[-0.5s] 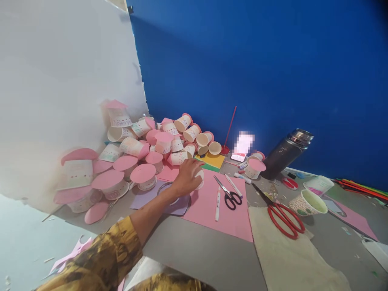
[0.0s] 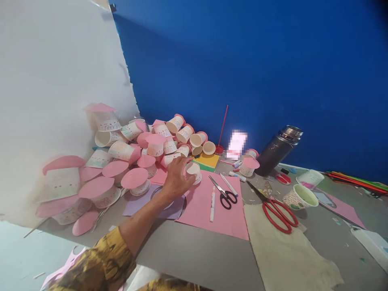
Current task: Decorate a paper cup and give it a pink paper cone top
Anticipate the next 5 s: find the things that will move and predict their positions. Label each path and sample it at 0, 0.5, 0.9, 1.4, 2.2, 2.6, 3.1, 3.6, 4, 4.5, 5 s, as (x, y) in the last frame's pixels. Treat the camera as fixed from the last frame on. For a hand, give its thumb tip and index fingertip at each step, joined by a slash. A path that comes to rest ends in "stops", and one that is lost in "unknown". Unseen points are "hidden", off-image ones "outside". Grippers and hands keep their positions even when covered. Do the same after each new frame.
white paper cup with red dots: (194, 173) (204, 174) (204, 174) (204, 174) (204, 174) (204, 174) (204, 174) (204, 174) (216, 185) (229, 165) (209, 159)
large pink paper sheet: (215, 206) (215, 206) (215, 206) (206, 196) (213, 193) (214, 196) (212, 208) (220, 218) stops
left hand: (194, 175)/(195, 161) (197, 175)/(197, 158) (197, 228)/(199, 208) (204, 240)/(201, 224) (204, 226)/(212, 199) (199, 217)/(212, 208) (190, 229)/(206, 219) (196, 243)/(216, 221) (195, 204)/(202, 189) (198, 210)/(202, 194) (205, 214)/(206, 192)

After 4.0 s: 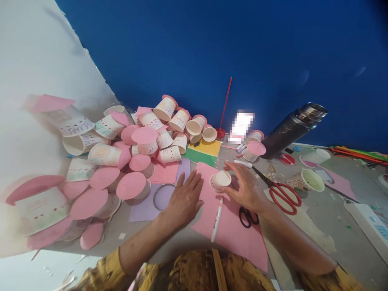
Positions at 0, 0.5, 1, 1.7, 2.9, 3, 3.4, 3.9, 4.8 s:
white paper cup with red dots: (221, 181) (232, 155) (209, 149) stops
metal bangle ring: (165, 197) (165, 197) (165, 197) (165, 197) (189, 196) (203, 192) (203, 188) stops
white marker pen: (217, 220) (217, 220) (217, 220) (220, 233) (238, 204) (248, 187) (246, 185) (237, 190) (233, 174)
left hand: (200, 200)/(206, 184) (203, 205)/(206, 189) (211, 209)/(210, 186) (200, 223)/(202, 201) (191, 206)/(188, 177) (204, 205)/(206, 176) (192, 195)/(195, 189) (193, 196)/(198, 194) (219, 217)/(218, 203)
right hand: (222, 184)/(223, 164) (235, 152)/(239, 140) (207, 148)/(210, 135) (229, 216)/(216, 216) (235, 205)/(231, 203) (237, 194)/(236, 192) (235, 190)/(236, 190) (231, 191)/(227, 191) (230, 174)/(230, 174)

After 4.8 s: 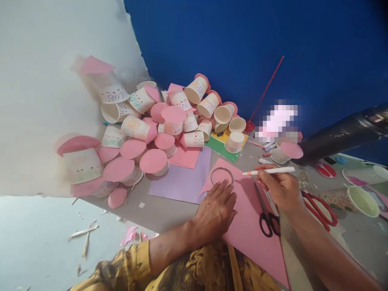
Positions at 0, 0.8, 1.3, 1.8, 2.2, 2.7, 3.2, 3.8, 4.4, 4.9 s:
white marker pen: (270, 171) (221, 151) (226, 153) (218, 152) (216, 153) (244, 162) (251, 185) (252, 186) (264, 204) (255, 210)
left hand: (236, 211)/(236, 197) (238, 215)/(235, 195) (237, 215)/(234, 194) (237, 215)/(234, 194) (236, 215)/(234, 193) (236, 216)/(236, 191) (228, 211)/(236, 177) (224, 207)/(233, 173) (222, 198)/(233, 179) (215, 177)/(227, 173)
right hand: (259, 170)/(256, 170) (213, 154)/(218, 158) (220, 155)/(224, 159) (211, 155)/(218, 161) (211, 155)/(218, 160) (237, 162)/(239, 168) (240, 186)/(239, 189) (245, 184)/(243, 185) (254, 201)/(252, 201) (244, 208)/(242, 205)

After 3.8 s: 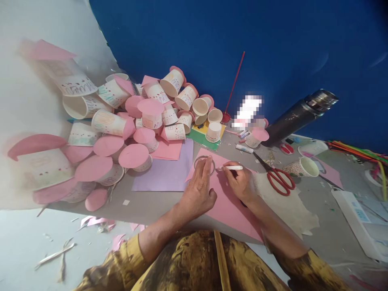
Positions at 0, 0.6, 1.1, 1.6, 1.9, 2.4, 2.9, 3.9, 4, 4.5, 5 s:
white marker pen: (230, 168) (240, 180) (232, 187) (210, 195) (207, 196) (205, 196) (206, 197) (193, 183) (193, 184) (207, 194) (241, 186)
left hand: (208, 190)/(212, 157) (205, 182)/(213, 163) (197, 165)/(208, 160) unknown
right hand: (224, 167)/(223, 168) (231, 178)/(230, 179) (223, 185)/(222, 183) (204, 193)/(200, 188) (202, 195)/(199, 192) (200, 194)/(197, 190) (200, 196)/(198, 192) (190, 181)/(191, 175) (188, 182)/(191, 175) (203, 194)/(201, 190) (237, 187)/(234, 182)

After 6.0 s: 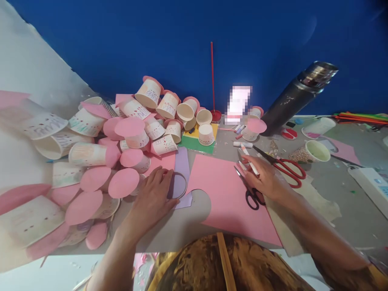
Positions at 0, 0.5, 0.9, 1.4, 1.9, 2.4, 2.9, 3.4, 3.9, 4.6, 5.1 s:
metal bangle ring: (175, 185) (178, 187) (183, 183) (181, 187) (183, 186) (183, 185) (183, 185) (183, 186) (183, 186) (180, 190) (164, 189)
white marker pen: (250, 161) (253, 184) (235, 190) (225, 192) (223, 192) (225, 191) (231, 186) (232, 184) (224, 192) (248, 164) (237, 145)
left hand: (172, 196)/(174, 175) (177, 194)/(175, 173) (184, 193)/(179, 169) (183, 199)/(186, 176) (194, 203)/(200, 197) (194, 202)/(201, 191) (195, 202)/(201, 191) (195, 202)/(201, 191) (194, 203)/(200, 192) (184, 198)/(195, 187) (186, 188)/(184, 189)
right hand: (244, 169)/(240, 158) (247, 184)/(243, 181) (230, 190)/(226, 188) (220, 192)/(215, 190) (217, 193)/(213, 189) (219, 191)/(216, 189) (225, 186)/(221, 182) (226, 184)/(222, 181) (218, 192)/(215, 189) (243, 172)/(239, 163) (248, 157)/(238, 152)

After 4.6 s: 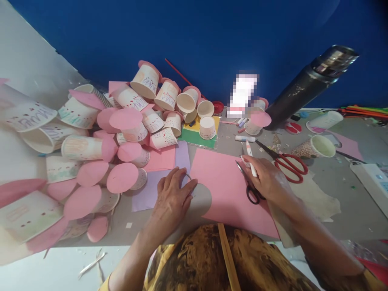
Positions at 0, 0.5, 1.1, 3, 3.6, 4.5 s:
large pink paper sheet: (229, 192) (229, 192) (229, 188) (212, 186) (207, 182) (207, 182)
metal bangle ring: (181, 185) (164, 183) (172, 184) hidden hidden hidden
white marker pen: (250, 159) (239, 139) (239, 144) stops
black-handled scissors: (250, 187) (250, 187) (249, 184) (275, 171) (250, 165) (247, 171)
left hand: (185, 193)/(196, 181) (187, 183)/(184, 183) (204, 182)/(199, 187) (202, 158)/(194, 155) (197, 157)/(190, 152) (197, 164)/(192, 158)
right hand: (245, 167)/(241, 158) (250, 152)/(241, 146) (253, 193)/(257, 193) (284, 176)/(260, 182) (252, 173)/(245, 177) (253, 182)/(248, 186)

